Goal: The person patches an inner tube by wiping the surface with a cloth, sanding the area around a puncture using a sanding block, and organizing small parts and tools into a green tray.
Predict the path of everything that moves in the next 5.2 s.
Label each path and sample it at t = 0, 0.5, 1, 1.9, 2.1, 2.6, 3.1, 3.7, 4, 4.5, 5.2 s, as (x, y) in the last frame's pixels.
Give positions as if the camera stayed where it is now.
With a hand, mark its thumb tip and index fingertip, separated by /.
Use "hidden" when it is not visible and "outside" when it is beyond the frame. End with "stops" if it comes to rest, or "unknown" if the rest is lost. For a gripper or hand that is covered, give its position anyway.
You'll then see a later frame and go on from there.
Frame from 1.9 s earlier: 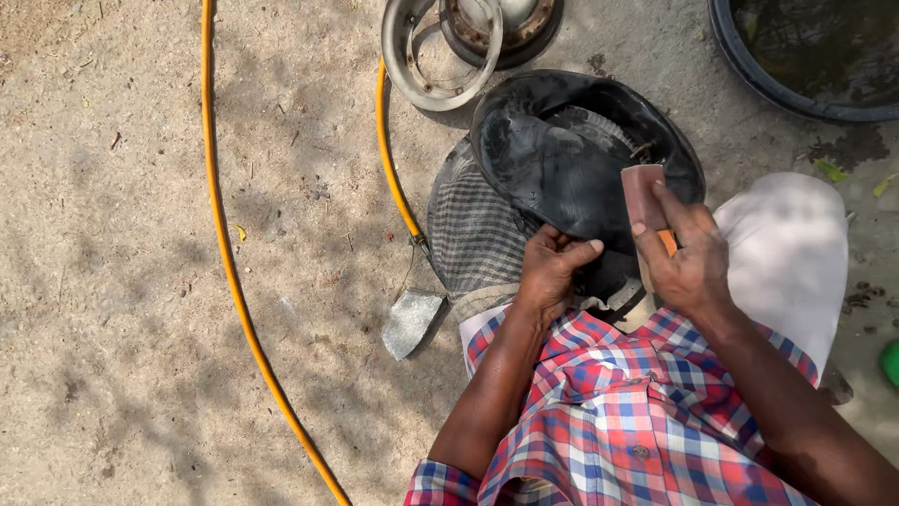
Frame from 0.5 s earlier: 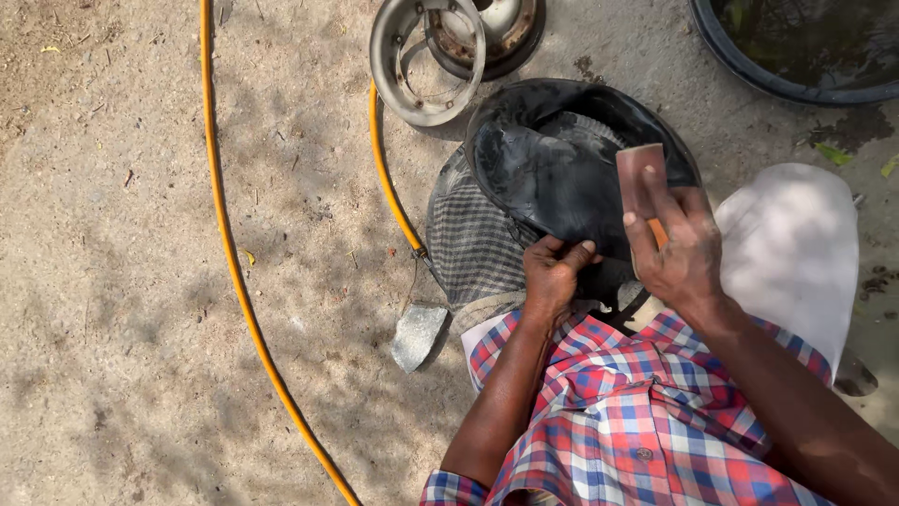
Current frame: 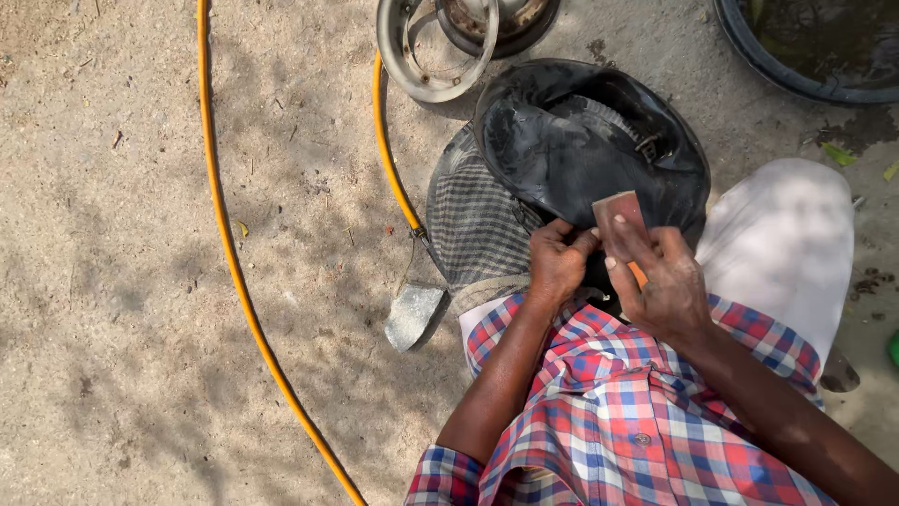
orange sanding block with brown sandpaper: (625, 239) (608, 194) (636, 163) (637, 217) (631, 214) (628, 203) (613, 237) (620, 167) (606, 185) (605, 232) (624, 222)
left hand: (594, 235)/(594, 235) (594, 235)/(593, 241) (595, 238)/(593, 237) (557, 206)/(574, 222) (554, 209)/(579, 212) (559, 211)/(577, 222) (569, 205)/(576, 233) (565, 212)/(578, 231) (566, 212)/(583, 228) (558, 200)/(571, 216) (561, 204)/(585, 213)
right hand: (609, 262)/(617, 216) (598, 222)/(600, 206) (621, 185)/(621, 167) (628, 241)/(645, 196) (618, 243)/(634, 195) (606, 229)/(624, 177) (595, 261)/(605, 209) (606, 185)/(608, 171) (593, 203)/(605, 161) (592, 259)/(601, 213) (607, 248)/(625, 197)

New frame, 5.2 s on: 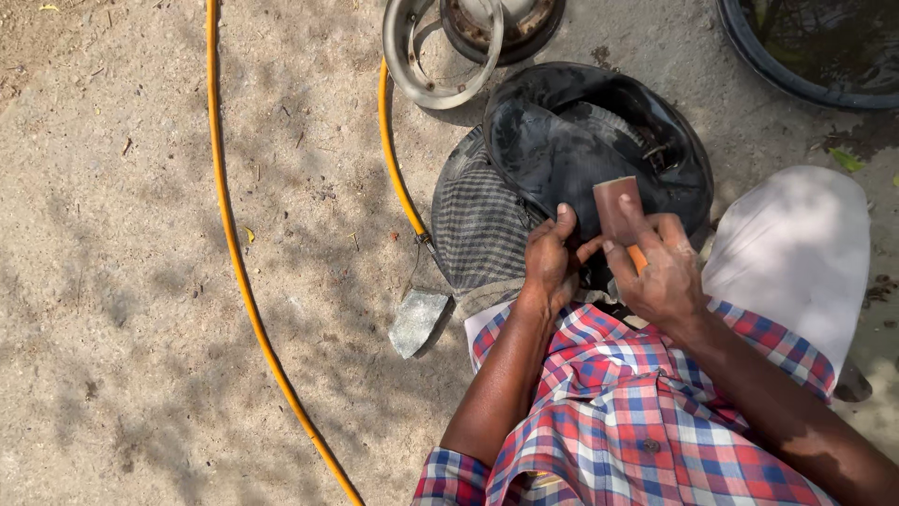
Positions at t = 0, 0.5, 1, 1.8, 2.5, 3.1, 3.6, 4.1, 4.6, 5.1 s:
black rubber inner tube: (596, 152) (591, 158) (586, 163) (572, 166) (587, 155) (589, 167) (598, 160) (596, 159) (593, 166) (602, 158)
orange sanding block with brown sandpaper: (624, 222) (607, 218) (625, 174) (599, 156) (600, 201) (640, 196) (638, 233) (624, 211) (648, 178) (632, 260)
right hand: (608, 248)/(624, 197) (595, 244)/(602, 196) (604, 197)/(625, 153) (599, 188)/(602, 144) (602, 229)/(598, 193) (632, 223)/(635, 193) (627, 257)/(634, 215) (614, 238)/(623, 197) (629, 201)/(653, 157) (610, 286)/(625, 236)

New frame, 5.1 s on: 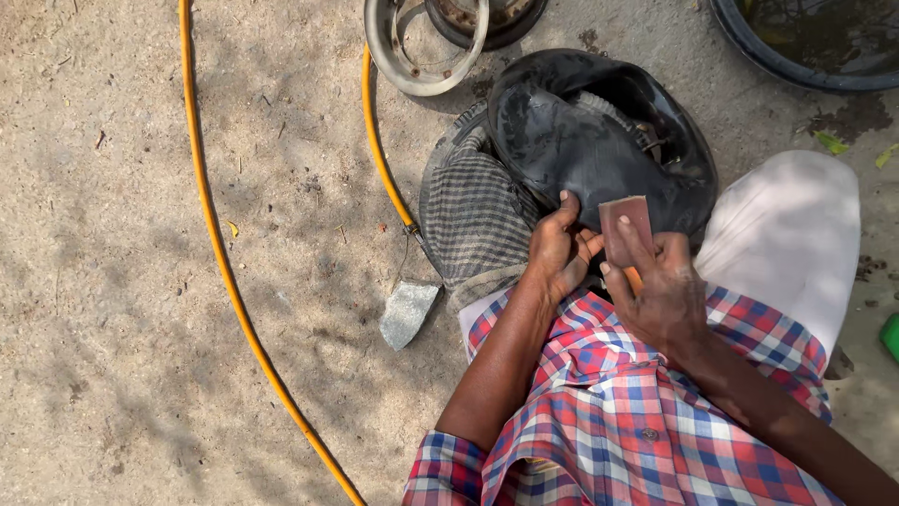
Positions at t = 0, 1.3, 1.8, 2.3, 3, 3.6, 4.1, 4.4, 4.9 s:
orange sanding block with brown sandpaper: (629, 245) (641, 186) (665, 193) (638, 230) (652, 167) (656, 204) (600, 165) (622, 207) (586, 182)
left hand: (564, 192)/(596, 205) (574, 195)/(604, 205) (567, 194)/(600, 202) (569, 196)/(598, 208) (579, 197)/(607, 217) (593, 221)/(597, 213) (608, 231)/(607, 225) stops
right hand: (607, 271)/(622, 221) (624, 205)/(642, 160) (643, 212)/(670, 170) (627, 254)/(638, 210) (638, 197)/(646, 155) (652, 230)/(669, 181) (610, 205)/(613, 163) (618, 234)/(617, 194) (599, 204)/(597, 164)

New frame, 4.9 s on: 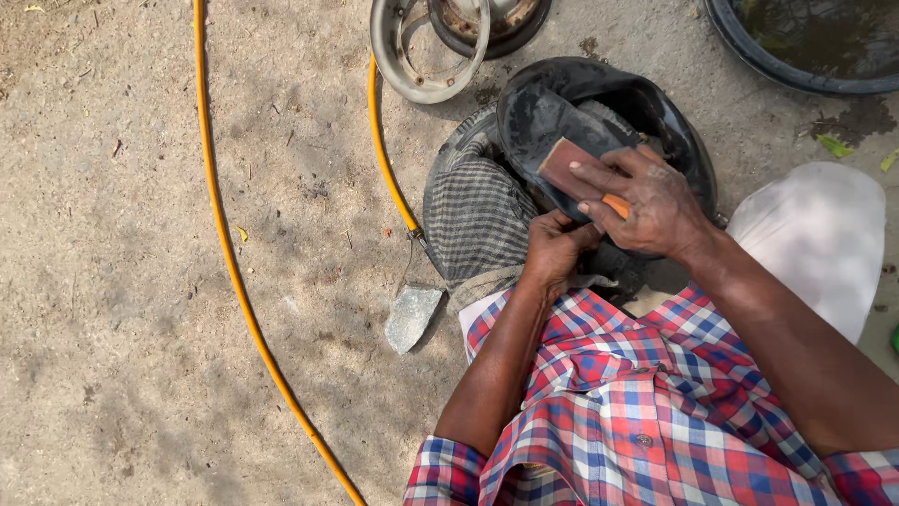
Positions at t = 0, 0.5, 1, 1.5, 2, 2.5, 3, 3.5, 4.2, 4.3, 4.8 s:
black rubber inner tube: (601, 135) (578, 154) (588, 156) (587, 137) (584, 150) (589, 131) (589, 136) (603, 138) (594, 140) (593, 142) (602, 140)
orange sanding block with brown sandpaper: (582, 179) (596, 137) (645, 173) (627, 228) (620, 221) (626, 156) (654, 145) (629, 234) (658, 148) (621, 227) (623, 193)
right hand: (594, 200)/(591, 161) (604, 174)/(604, 136) (625, 200)/(640, 154) (615, 242)/(622, 220) (604, 244)/(612, 203) (617, 182)/(631, 138) (623, 167)/(642, 120) (616, 241)/(633, 194) (631, 177)/(655, 131) (608, 234)/(624, 188) (605, 212)/(619, 171)

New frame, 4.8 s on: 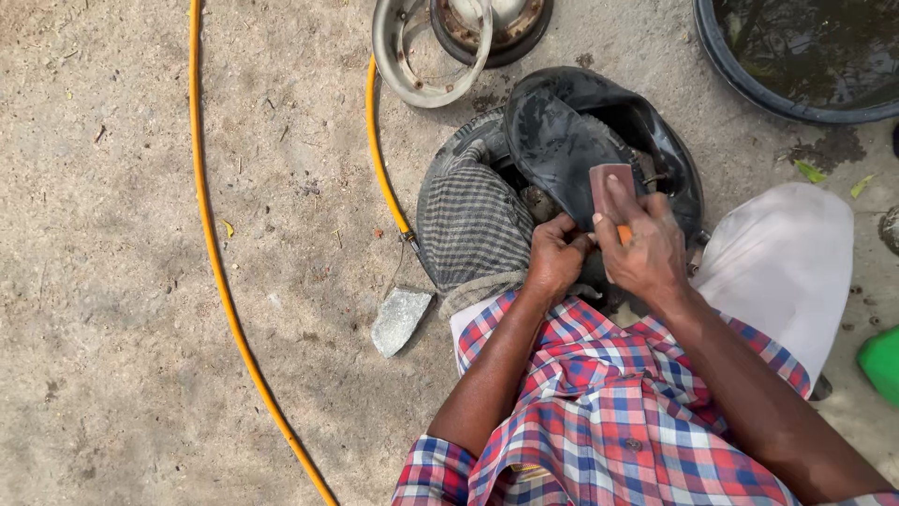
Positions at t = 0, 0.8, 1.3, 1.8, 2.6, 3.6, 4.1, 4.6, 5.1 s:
black rubber inner tube: (598, 152) (605, 151) (602, 140) (576, 150) (584, 152) (609, 162) (611, 156) stops
orange sanding block with brown sandpaper: (617, 205) (600, 197) (580, 174) (609, 136) (614, 150) (662, 224) (651, 216) (635, 223) (622, 223)
left hand: (591, 237)/(592, 236) (591, 237)/(590, 236) (592, 234)/(588, 238) (591, 227)/(583, 233) (593, 232)/(596, 219) (578, 216)/(582, 230) (563, 203)/(590, 210) (577, 198)/(590, 217) (582, 208)/(591, 232)
right hand: (599, 223)/(614, 183) (600, 227)/(596, 186) (589, 207)/(588, 166) (605, 180)/(615, 139) (600, 175)/(618, 136) (651, 231)/(672, 196) (631, 239)/(657, 194) (612, 247)/(632, 201) (601, 245)/(616, 199)

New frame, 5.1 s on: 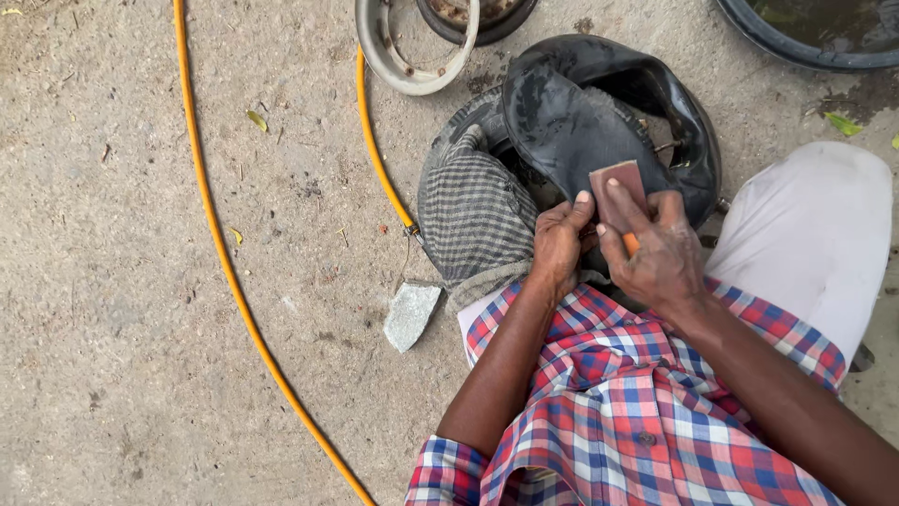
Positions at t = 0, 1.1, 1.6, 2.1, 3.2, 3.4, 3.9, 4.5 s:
black rubber inner tube: (607, 134) (605, 150) (602, 151) (599, 149) (597, 134) (594, 154) (599, 146) (601, 154)
orange sanding block with brown sandpaper: (622, 208) (670, 201) (639, 136) (666, 146) (600, 169) (657, 170) (627, 221) (607, 145)
left hand: (582, 194)/(594, 218) (562, 192)/(592, 194) (579, 189)/(595, 215) (562, 191)/(588, 189) (563, 197)/(592, 206) (558, 190)/(585, 189) (562, 186)/(590, 190) (569, 195)/(597, 202)
right hand: (602, 232)/(615, 183) (660, 222)/(676, 177) (622, 161)/(646, 117) (636, 163)/(661, 119) (600, 193)/(604, 151) (646, 199)/(659, 152) (626, 236)/(635, 194) (611, 189)/(619, 149)

